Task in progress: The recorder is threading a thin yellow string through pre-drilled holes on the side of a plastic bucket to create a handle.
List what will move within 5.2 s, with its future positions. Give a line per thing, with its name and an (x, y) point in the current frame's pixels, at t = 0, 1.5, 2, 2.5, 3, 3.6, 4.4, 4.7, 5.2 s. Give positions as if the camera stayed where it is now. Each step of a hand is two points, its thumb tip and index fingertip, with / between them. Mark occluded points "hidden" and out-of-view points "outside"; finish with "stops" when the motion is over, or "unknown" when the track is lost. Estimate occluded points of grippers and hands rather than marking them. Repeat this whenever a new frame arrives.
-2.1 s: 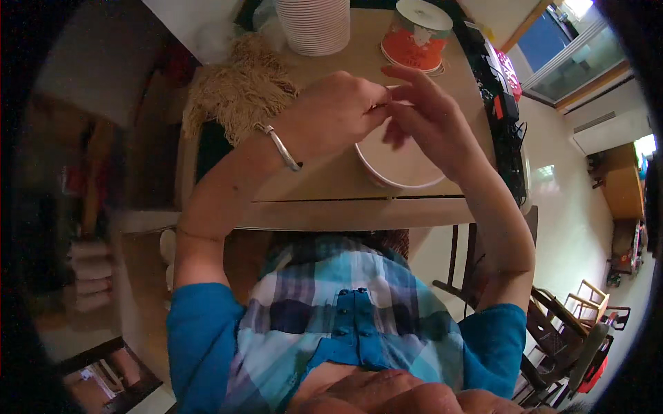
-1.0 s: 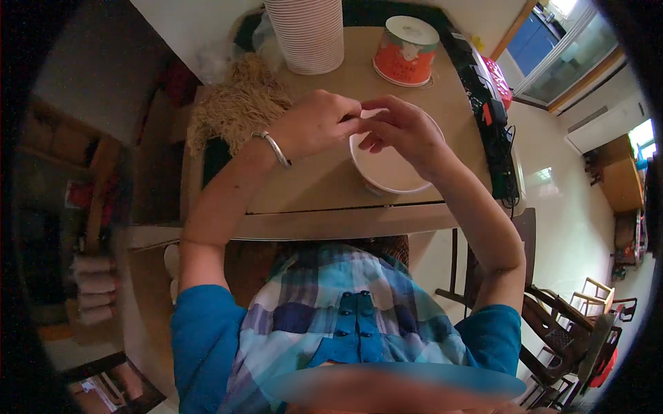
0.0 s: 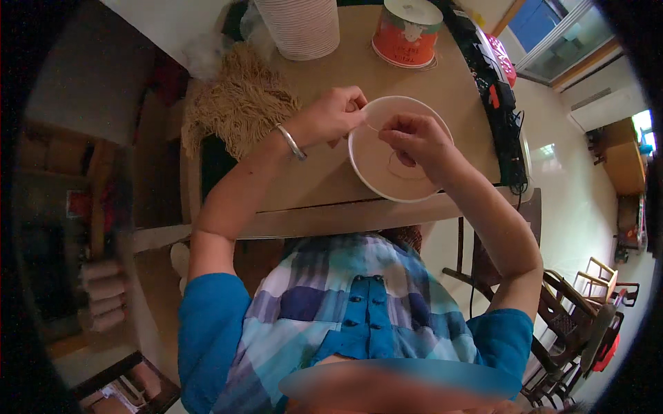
thin yellow string: (373, 127) (384, 166) (381, 167) (351, 135) (352, 134) (383, 169) stops
left hand: (368, 115)/(364, 115) (339, 133)/(344, 137) (342, 137)/(345, 137) stops
right hand: (384, 134)/(383, 138) (361, 142)/(358, 144) (353, 138)/(352, 144) (358, 137)/(354, 142) (357, 134)/(355, 141) (361, 137)/(362, 144) (360, 135)/(358, 140) stops

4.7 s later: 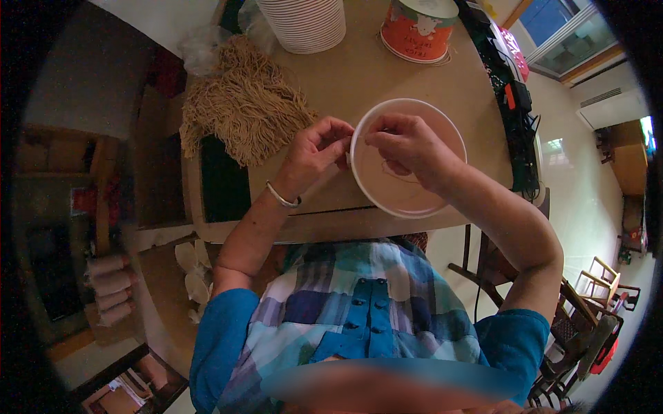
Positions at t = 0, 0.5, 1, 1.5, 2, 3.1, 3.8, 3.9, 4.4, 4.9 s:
bucket with white interior: (407, 165) (407, 164) (406, 165) (407, 165) (406, 164) (408, 161) (407, 160) (408, 160) (390, 161) (394, 164)
thin yellow string: (392, 173) (396, 175) (398, 177) (401, 178) (403, 179) (390, 177) (394, 178) (397, 179) (362, 134) (357, 142)
left hand: (347, 141)/(353, 133) (348, 140)/(352, 133) (348, 139)/(351, 134) (346, 136)/(350, 128) (348, 138)/(350, 135) (356, 141)/(357, 130) (344, 134)/(344, 132) (335, 131)/(337, 129) (319, 116)/(324, 113) (325, 121)/(324, 117)

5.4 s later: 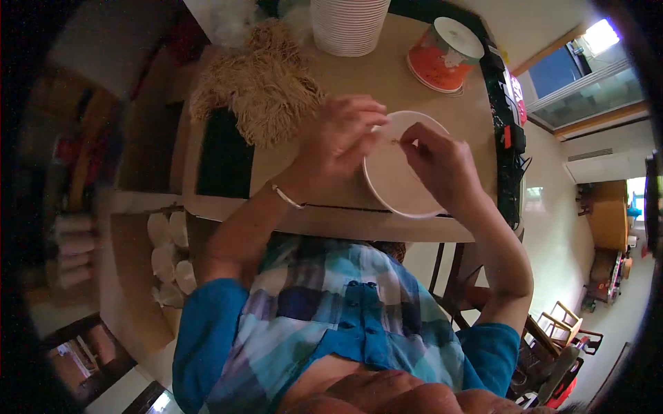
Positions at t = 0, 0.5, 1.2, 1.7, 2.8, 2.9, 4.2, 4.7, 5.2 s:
thin yellow string: (395, 142) (407, 130) (428, 141) (413, 128) (397, 144) (397, 144) (396, 144) (392, 143) (389, 140)
left hand: (371, 130)/(377, 116) (370, 134)/(366, 137) (413, 136)/(422, 139) (378, 128)/(385, 138) (385, 142)/(388, 139) (385, 142)/(388, 139) (389, 137)/(382, 144) (382, 146)/(379, 143) (378, 144)/(376, 142)
right hand: (408, 151)/(409, 145) (445, 143)/(445, 137) (436, 136)/(435, 130) (446, 139)/(445, 134) (400, 153)/(397, 145) (400, 153)/(398, 148) (405, 151)/(405, 150) (402, 150)/(402, 148) (400, 149)/(401, 144)

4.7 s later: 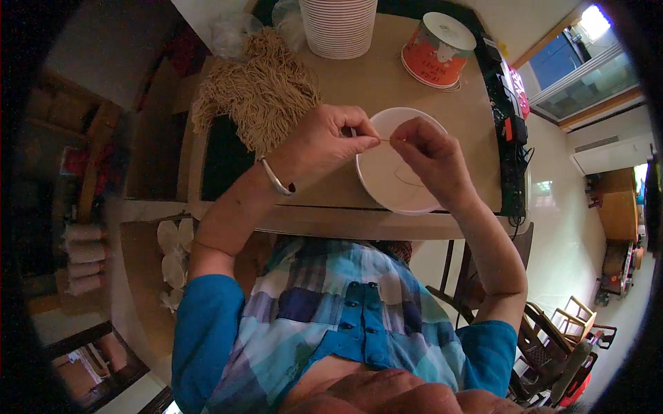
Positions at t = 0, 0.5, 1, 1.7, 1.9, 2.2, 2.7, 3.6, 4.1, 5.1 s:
thin yellow string: (384, 140) (382, 137) (380, 138) (377, 137) (376, 144) (369, 149) (364, 148) stops
left hand: (374, 143)/(372, 140) (371, 142)/(369, 139) (368, 138)/(371, 134) (362, 137)/(367, 131) (350, 130)/(353, 126) (345, 145)/(349, 138) (349, 149)/(353, 138) stops
right hand: (395, 145)/(395, 144) (393, 146)/(394, 140) (389, 147)/(389, 144) (386, 148)/(388, 144) (386, 150)/(387, 145) (380, 156)/(380, 149) (373, 151)/(375, 149) (372, 147)/(375, 144) (372, 149)/(371, 145) (365, 149)/(365, 148)

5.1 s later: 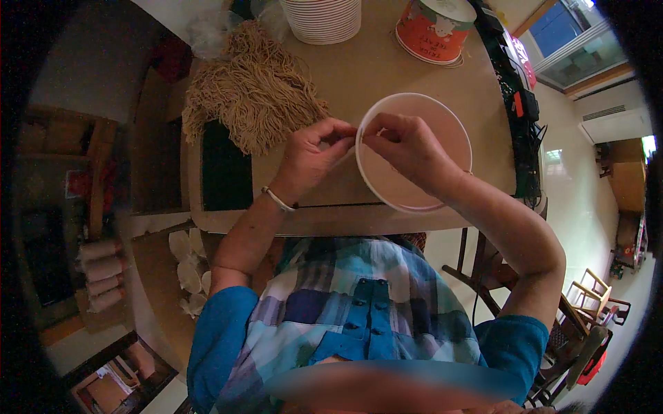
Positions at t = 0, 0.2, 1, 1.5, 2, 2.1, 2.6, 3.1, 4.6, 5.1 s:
thin yellow string: (363, 137) (361, 137) (361, 136) (361, 136) (361, 136) (361, 136) (360, 137) (364, 143) (364, 139) (352, 128)
left hand: (352, 142)/(356, 132) (352, 141)/(354, 131) (348, 135)/(350, 125) (351, 142)/(353, 131) (348, 139)/(349, 131) (347, 139)/(352, 127) (351, 143)/(352, 132) (346, 138)/(350, 132) (353, 140)/(359, 128) (334, 128)/(338, 124)

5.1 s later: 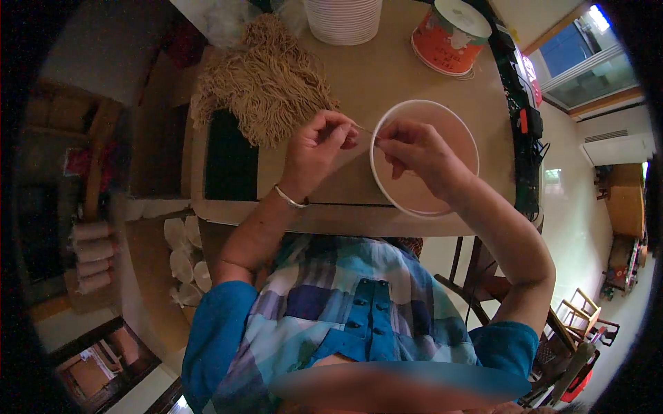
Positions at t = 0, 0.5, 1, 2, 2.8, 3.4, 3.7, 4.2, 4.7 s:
bucket with white interior: (423, 162) (419, 156) (419, 156) (419, 152) (421, 140) (423, 132) (423, 125) (423, 131) (420, 133)
thin yellow string: (364, 129) (362, 131) (351, 132) (368, 132) (468, 163) (470, 139) (374, 129) (380, 140) (477, 130)
left hand: (345, 127)/(349, 124) (335, 125)/(341, 125) (336, 124)/(341, 127) (354, 125)/(356, 120) (360, 121)/(364, 117) (366, 116)/(370, 108) (364, 135)/(372, 120) (371, 156)/(386, 151) (376, 165)/(382, 161)
right hand: (381, 141)/(377, 143) (381, 137)/(382, 135) (363, 141)/(375, 145) (380, 145)/(381, 138) (375, 154)/(357, 125) (383, 128)/(386, 127) (375, 134)/(386, 150) (381, 130)/(392, 146) (382, 137)/(389, 149)

